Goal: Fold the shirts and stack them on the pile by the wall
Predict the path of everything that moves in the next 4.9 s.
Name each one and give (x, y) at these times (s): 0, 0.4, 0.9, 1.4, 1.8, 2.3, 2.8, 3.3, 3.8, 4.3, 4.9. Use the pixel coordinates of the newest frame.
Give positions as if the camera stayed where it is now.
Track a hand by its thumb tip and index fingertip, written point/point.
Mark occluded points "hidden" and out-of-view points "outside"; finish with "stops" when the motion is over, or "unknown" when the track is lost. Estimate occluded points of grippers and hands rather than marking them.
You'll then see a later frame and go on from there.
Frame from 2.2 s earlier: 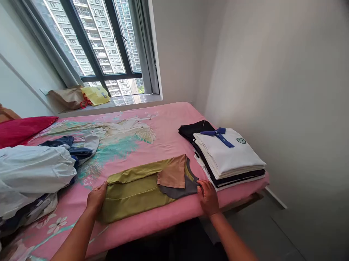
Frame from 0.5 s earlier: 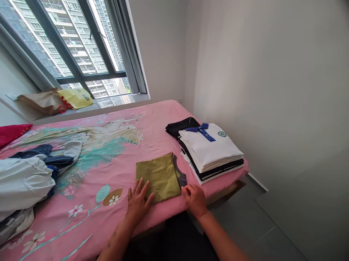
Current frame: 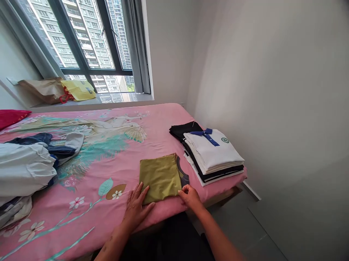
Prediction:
olive green panda T-shirt: (162, 178) (163, 179) (164, 178) (165, 178) (165, 174) (162, 174) (162, 174) (162, 172) (163, 169) stops
left hand: (151, 201)/(148, 186) (166, 164)/(169, 160) (172, 153)/(171, 154) (170, 155)/(170, 153) (171, 193)/(173, 180) (181, 188)/(180, 175) (176, 173)/(179, 174) (175, 171)/(178, 173) stops
right hand: (179, 190)/(182, 192) (179, 189)/(180, 190) (182, 184)/(182, 188) (188, 184)/(186, 187) (189, 187)/(187, 187) (184, 182)/(183, 185) (189, 176)/(186, 176) (184, 180)/(182, 179) (181, 187)/(183, 185) stops

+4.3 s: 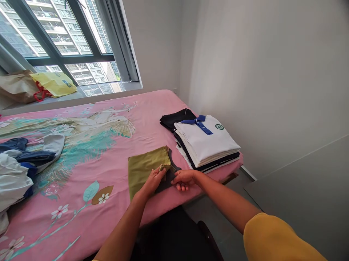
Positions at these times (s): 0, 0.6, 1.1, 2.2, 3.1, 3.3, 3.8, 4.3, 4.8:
right hand: (173, 185)/(174, 182) (173, 186)/(175, 184) (176, 184)/(177, 184) (175, 184)/(176, 185) (172, 185)/(174, 189) (175, 185)/(176, 188) (179, 187)/(179, 185) (185, 185)/(184, 183) (172, 162)/(169, 160)

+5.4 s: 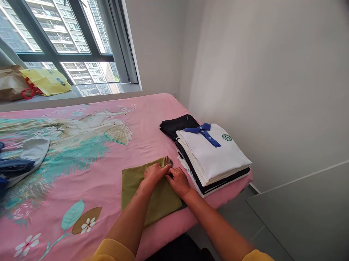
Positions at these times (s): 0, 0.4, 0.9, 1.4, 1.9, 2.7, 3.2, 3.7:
left hand: (169, 165)/(162, 172) (160, 170)/(157, 175) (161, 172)/(158, 176) (162, 171)/(158, 176) (163, 170)/(160, 174) (164, 169)/(160, 172) (179, 200)/(183, 185) (174, 196)/(176, 180)
right hand: (167, 176)/(167, 176) (171, 167)/(169, 167) (162, 166)/(165, 166) (162, 164)/(165, 165) (163, 159)/(166, 163) (162, 158)/(167, 160) (161, 159)/(166, 160) (169, 151)/(167, 155)

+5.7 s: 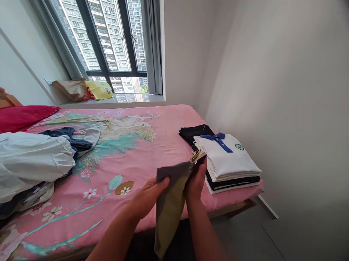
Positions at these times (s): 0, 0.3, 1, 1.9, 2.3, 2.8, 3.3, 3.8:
olive green panda T-shirt: (172, 200) (152, 200) (153, 205) (152, 207) (156, 187) (154, 190) (157, 190) (158, 192)
left hand: (169, 179)/(176, 183) (130, 183)/(136, 184) (135, 229)/(133, 227) (115, 227)/(119, 220) (135, 205)/(134, 197) (136, 217)/(133, 217) (137, 216)/(136, 218) (139, 219)/(138, 221)
right hand: (195, 163)/(197, 154) (187, 172)/(191, 167) (177, 211)/(181, 215) (187, 185)/(179, 179) (180, 191)/(181, 181) (172, 193)/(170, 189) (185, 199)/(186, 202) (182, 197)/(183, 198)

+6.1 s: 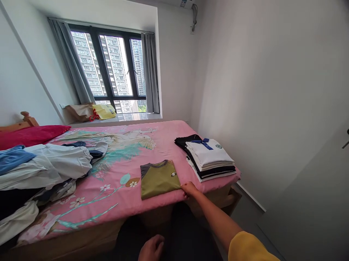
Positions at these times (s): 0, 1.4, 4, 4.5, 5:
olive green panda T-shirt: hidden (158, 178) hidden hidden (176, 143)
left hand: (161, 244)/(166, 244) (153, 182)/(154, 176) unknown

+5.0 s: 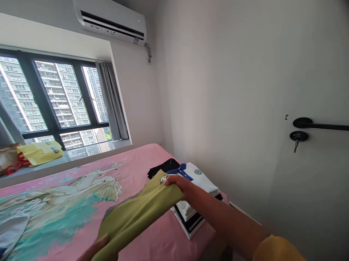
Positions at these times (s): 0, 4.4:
olive green panda T-shirt: (139, 212) outside

